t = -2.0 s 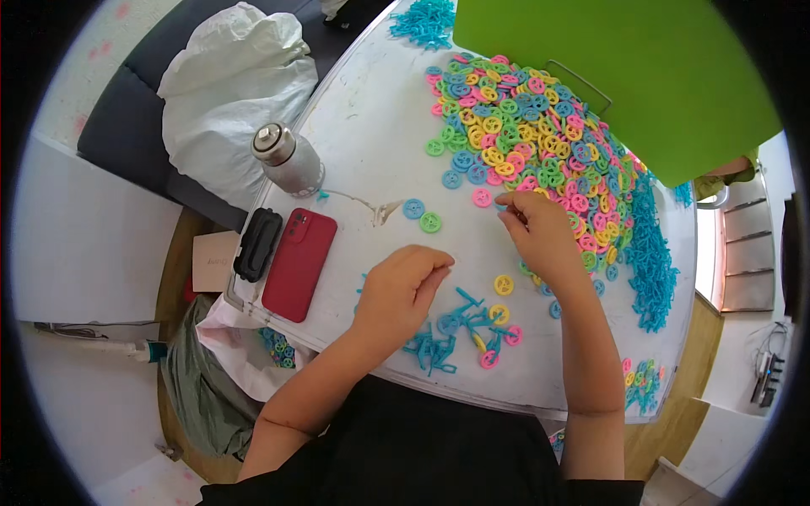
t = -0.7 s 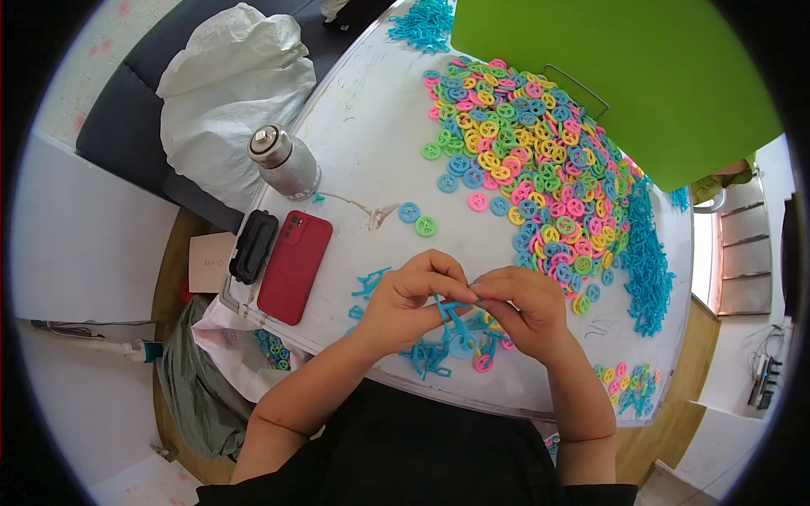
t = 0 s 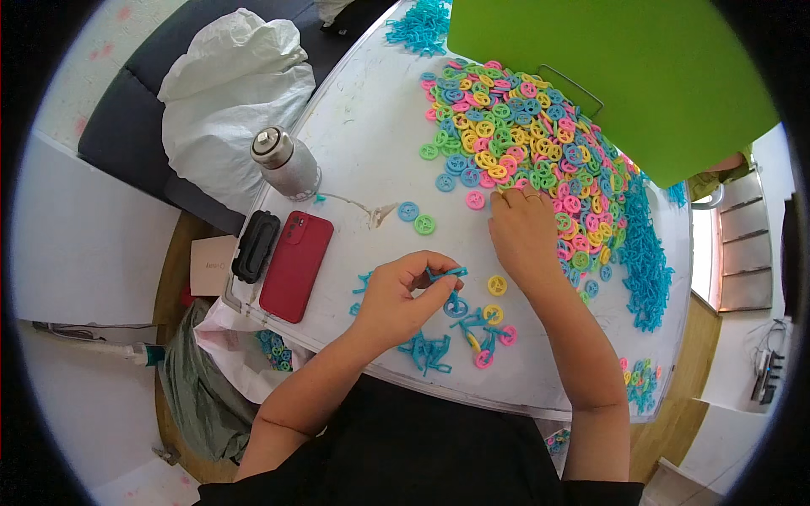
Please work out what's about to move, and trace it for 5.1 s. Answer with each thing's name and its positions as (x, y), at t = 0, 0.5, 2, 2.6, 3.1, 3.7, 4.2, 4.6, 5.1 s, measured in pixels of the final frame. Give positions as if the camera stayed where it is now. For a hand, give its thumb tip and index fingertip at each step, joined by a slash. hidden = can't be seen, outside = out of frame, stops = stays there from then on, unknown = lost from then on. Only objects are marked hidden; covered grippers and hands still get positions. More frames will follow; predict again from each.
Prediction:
blue plastic wheel: (490, 208) (486, 213) (481, 283) (486, 296) (486, 292) (490, 303) (481, 279) stops
teal plastic bike frame: (449, 273) (447, 264) (457, 283) (472, 300) (460, 293) (473, 312) (466, 282) stops
left hand: (449, 282)/(454, 271) (446, 275)/(451, 260) (460, 293)/(457, 281) (462, 313)/(464, 304) (466, 306)/(464, 295) (442, 313)/(443, 285) (413, 349)/(418, 328) (412, 332)/(407, 314) (427, 336)/(428, 305)
right hand: (498, 217)/(497, 197) (493, 221)/(495, 218) (483, 296)/(478, 261) (487, 313)/(477, 277) (484, 308)/(477, 273) (494, 313)/(480, 289) (468, 340)/(464, 315) (451, 342)/(451, 316) (447, 330)/(445, 317)

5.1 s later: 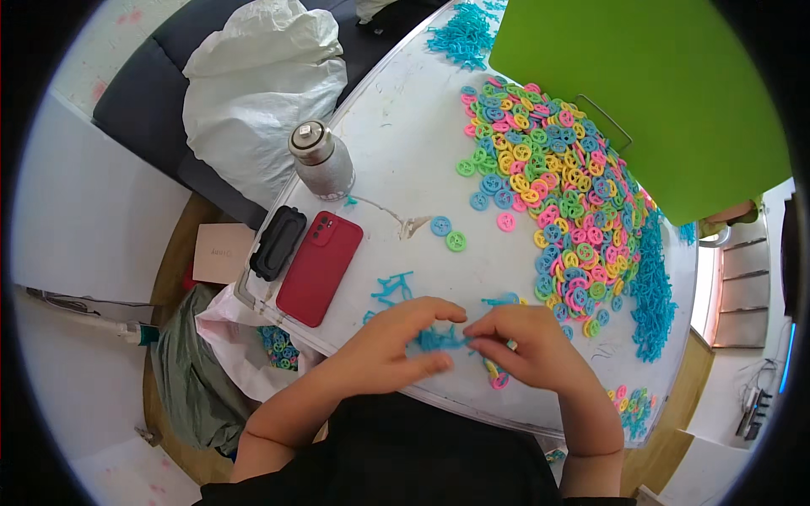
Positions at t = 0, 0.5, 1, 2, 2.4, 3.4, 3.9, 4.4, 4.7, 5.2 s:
blue plastic wheel: (504, 199) (504, 199) (504, 199) (505, 289) (496, 297) (472, 307) (460, 312) (490, 318) hidden hidden
blue plastic wheel: (440, 226) (440, 226) (440, 226) (440, 226) (440, 226) (440, 226) (439, 228) (487, 288) (501, 296) (497, 307)
teal plastic fork: hidden (428, 308) (441, 293) (489, 289) (476, 305) (453, 307) (442, 308) hidden hidden hidden
teal plastic bike frame: hidden hidden hidden hidden hidden (492, 314) (428, 290) (469, 288) (486, 297) (478, 304)
left hand: (453, 352)/(459, 321) (439, 313)/(437, 295) (445, 301)/(450, 285) (479, 304)/(483, 285) (482, 319)/(483, 284) (468, 356)/(477, 330) (424, 302)/(432, 282) (463, 296)/(466, 280) (470, 309)/(476, 291) (479, 322)/(483, 305)
right hand: (474, 348)/(473, 335) (505, 218)/(507, 201) (499, 210)/(511, 202) (508, 282)/(505, 281) (509, 292)/(504, 270) (495, 306)/(481, 296) (445, 236)/(443, 216) (486, 285)/(482, 280) (497, 289)/(494, 291) (495, 297)/(490, 296)

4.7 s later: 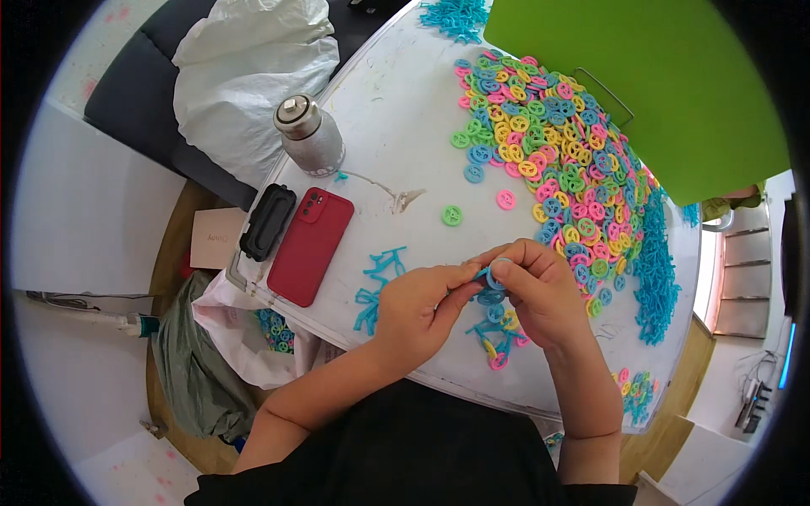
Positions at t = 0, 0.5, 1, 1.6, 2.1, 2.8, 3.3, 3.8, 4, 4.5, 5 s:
blue plastic wheel: (499, 273) (493, 284) (494, 282) (497, 299) (478, 341) stops
teal plastic bike frame: (482, 275) (474, 282) (466, 289) (472, 305) (470, 330) stops
left hand: (466, 287)/(472, 268) (475, 301)/(479, 282) (473, 297)/(472, 285) (463, 306)/(466, 284) (407, 329)/(435, 305) (394, 313)/(404, 299) (377, 306)/(393, 298) (361, 277)/(374, 246) (365, 282)/(376, 248) (432, 314)/(433, 299) (435, 307)/(437, 295)
right hand: (494, 265)/(490, 268) (492, 274)/(487, 273) (493, 297)/(489, 262) (499, 308)/(484, 283) (482, 317)/(476, 284) (456, 330)/(450, 303) (433, 321)/(435, 307) (419, 348)/(409, 336) (420, 347)/(414, 338) (469, 281)/(464, 267) (490, 175)/(473, 157)

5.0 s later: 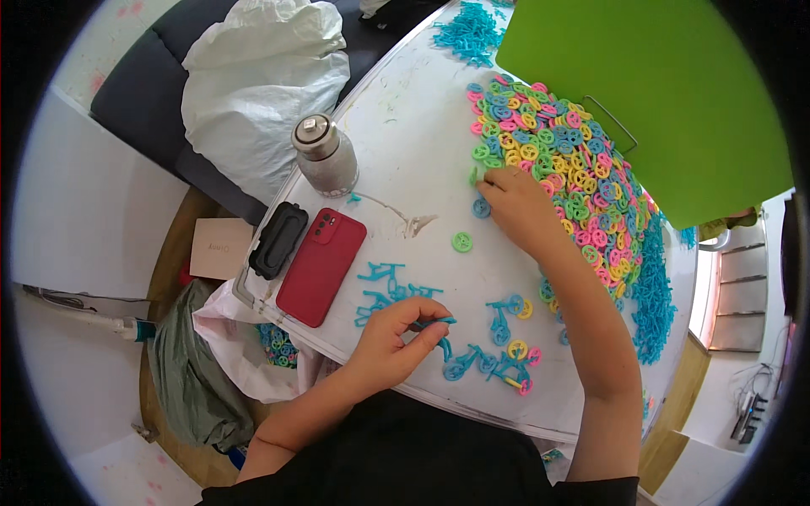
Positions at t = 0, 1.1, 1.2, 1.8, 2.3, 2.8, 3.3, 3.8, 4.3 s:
blue plastic wheel: hidden (505, 297) (505, 297) (497, 297) (490, 300) (489, 306) (477, 292) (457, 316) (438, 338)
blue plastic wheel: (481, 207) (471, 240) stops
green plastic wheel: (475, 177) (453, 182) stops
teal plastic fork: (440, 323) (481, 298) (481, 298) (475, 301) (470, 309) (469, 312) (456, 314) hidden hidden
teal plastic bike frame: hidden hidden hidden hidden hidden hidden hidden (470, 327) (451, 303)
left hand: (443, 330)/(445, 318) (475, 310)/(481, 293) (475, 310)/(482, 293) (471, 310)/(473, 295) (462, 310)/(465, 298) (470, 316)/(470, 301) (456, 297)/(453, 291) (475, 331)/(469, 297) (453, 320)/(454, 305)
right hand: (496, 200)/(480, 183) (506, 303)/(500, 293) (506, 300)/(500, 290) (496, 296)/(489, 279) (485, 313)/(486, 274) (487, 319)/(485, 281) (488, 347)/(472, 332) (489, 327)/(484, 320) (485, 229)/(480, 207)

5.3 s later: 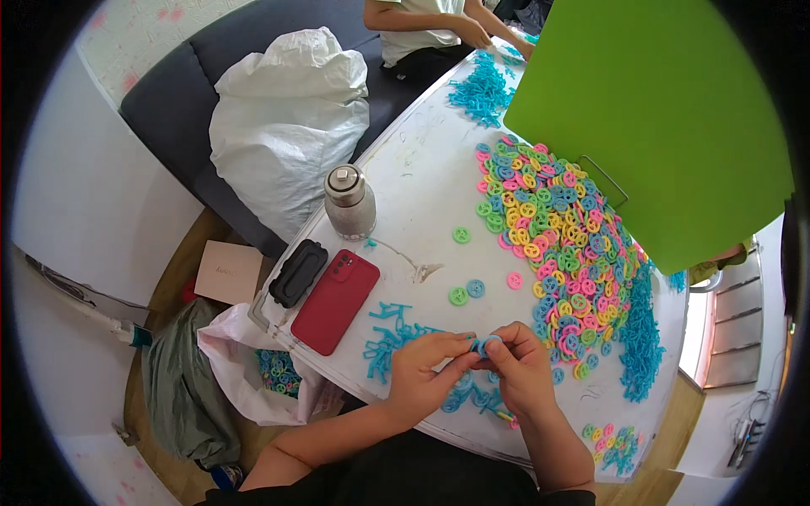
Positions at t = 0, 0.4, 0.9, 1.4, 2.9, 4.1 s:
green plastic wheel: (458, 296) (458, 296) (458, 296) (458, 296) (458, 296) (482, 324)
left hand: (468, 358)/(471, 342) (471, 353)/(477, 337) (479, 364)/(476, 332) (476, 368)/(472, 338) (455, 374)/(465, 349) (448, 343)/(450, 330)
right hand: (490, 341)/(493, 340) (495, 332)/(494, 330) (492, 360)/(489, 330) (493, 366)/(486, 346) (473, 365)/(473, 345) (477, 325)/(477, 317)

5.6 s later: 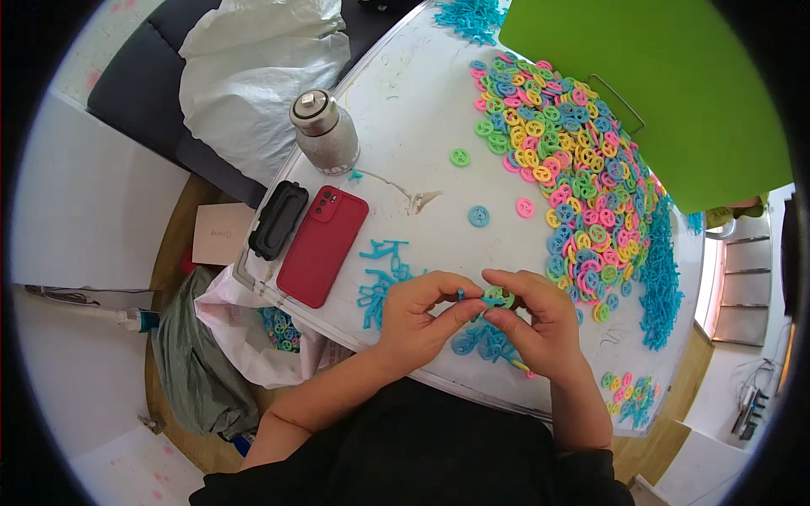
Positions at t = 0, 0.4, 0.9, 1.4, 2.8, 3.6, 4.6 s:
green plastic wheel: (497, 296) (494, 300) (484, 288) hidden hidden (482, 338) hidden
green plastic wheel: (459, 157) (459, 157) (459, 157) (459, 157) (523, 292) (509, 299) (509, 312)
teal plastic bike frame: hidden hidden hidden (476, 301) (502, 288) (484, 306) (487, 319)
left hand: (473, 306)/(476, 291) (470, 307)/(474, 292) (466, 298)/(463, 286) (476, 328)/(472, 281) (494, 306)/(504, 293) (493, 318)/(491, 292) (484, 326)/(485, 297)
right hand: (488, 314)/(486, 270) (494, 310)/(483, 278) (497, 313)/(489, 283) (484, 312)/(489, 301) (524, 278)/(524, 279) (512, 297)/(511, 287) (509, 320)/(508, 297)

